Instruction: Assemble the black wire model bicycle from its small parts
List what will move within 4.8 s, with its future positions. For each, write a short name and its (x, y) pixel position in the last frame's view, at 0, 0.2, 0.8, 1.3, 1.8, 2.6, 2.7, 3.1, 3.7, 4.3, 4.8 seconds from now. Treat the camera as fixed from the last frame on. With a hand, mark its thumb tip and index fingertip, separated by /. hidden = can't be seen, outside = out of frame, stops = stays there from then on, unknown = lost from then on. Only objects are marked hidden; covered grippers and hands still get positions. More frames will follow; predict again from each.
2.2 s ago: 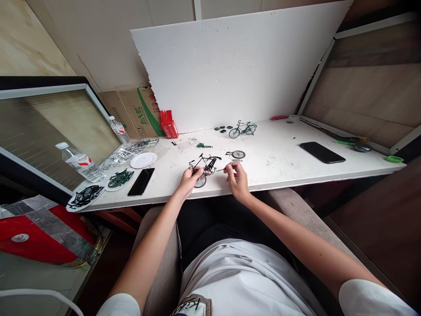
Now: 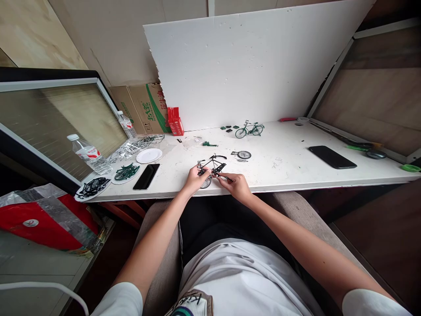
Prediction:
thin black screwdriver: (224, 177) (224, 177) (224, 178) (224, 178) (224, 178) (232, 165) (231, 165) (231, 165) (232, 172) (222, 170) (222, 169)
right hand: (218, 178)/(217, 175) (218, 178)/(217, 175) (218, 178)/(216, 176) (218, 179)/(217, 176) (219, 179)/(216, 176) (232, 163)/(229, 169) (230, 163)/(228, 167) (237, 163)/(236, 163) (236, 160)/(237, 167) (224, 172)/(224, 171) (224, 173)/(224, 172)

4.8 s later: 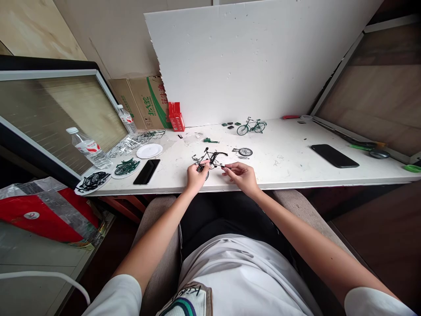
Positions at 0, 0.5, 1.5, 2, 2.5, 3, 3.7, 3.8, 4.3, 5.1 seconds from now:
black wire model bicycle: (207, 162) (207, 162) (207, 162) (208, 163) (208, 163) (208, 162) (219, 172) (219, 171) (225, 165) (225, 165)
thin black screwdriver: (223, 166) (223, 166) (223, 166) (224, 168) (223, 168) (225, 166) (243, 160) (243, 159) (255, 156) (254, 156)
left hand: (209, 162)/(210, 161) (209, 163)/(210, 162) (209, 164)/(210, 162) (209, 164)/(211, 161) (209, 165)/(210, 161) (209, 164)/(210, 162) (222, 171)/(221, 171) (223, 172)/(222, 171) (185, 156)/(185, 160) (157, 172)/(149, 167)
right hand: (225, 169)/(225, 168) (225, 170)/(225, 169) (225, 170)/(225, 169) (226, 171)/(225, 169) (225, 172)/(223, 171) (229, 167)/(227, 168) (226, 164)/(239, 165) (227, 164)/(241, 165) (235, 159)/(249, 162) (233, 159)/(247, 162)

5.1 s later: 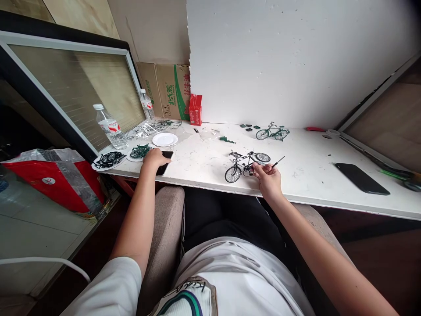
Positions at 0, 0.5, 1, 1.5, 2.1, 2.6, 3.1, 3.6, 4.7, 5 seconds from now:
left hand: (170, 162)/(163, 156) (165, 160)/(160, 153) (170, 166)/(159, 151) (163, 158)/(156, 157) (162, 158)/(158, 161) (161, 156)/(157, 162) (161, 153)/(156, 161) stops

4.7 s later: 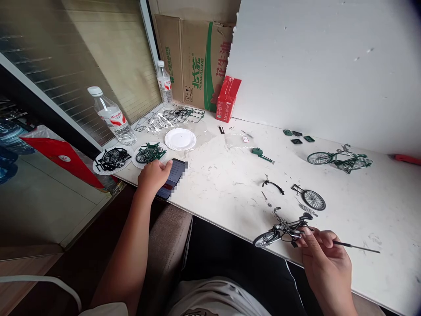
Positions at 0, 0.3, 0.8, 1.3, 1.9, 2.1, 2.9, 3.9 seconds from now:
left hand: (172, 162)/(165, 171) (172, 162)/(166, 171) (174, 167)/(165, 171) (176, 173)/(165, 171) (172, 170)/(166, 170) (166, 170)/(166, 170) (166, 167)/(166, 174) (183, 177)/(167, 163)

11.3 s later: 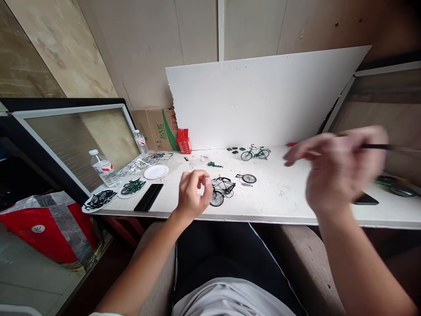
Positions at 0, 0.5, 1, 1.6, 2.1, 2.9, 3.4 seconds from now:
black wire model bicycle: (222, 190) (221, 190) (218, 182) (210, 177) (204, 178) (206, 179) (208, 181)
thin black screwdriver: hidden (240, 174) (240, 172) (241, 172) (238, 174) (231, 187) (228, 188)
left hand: (206, 183)/(204, 179) (214, 190)/(211, 193) (213, 181)/(211, 179) (215, 182)/(215, 180) (207, 178)/(207, 178) (210, 181)/(207, 180) (213, 183)/(210, 181)

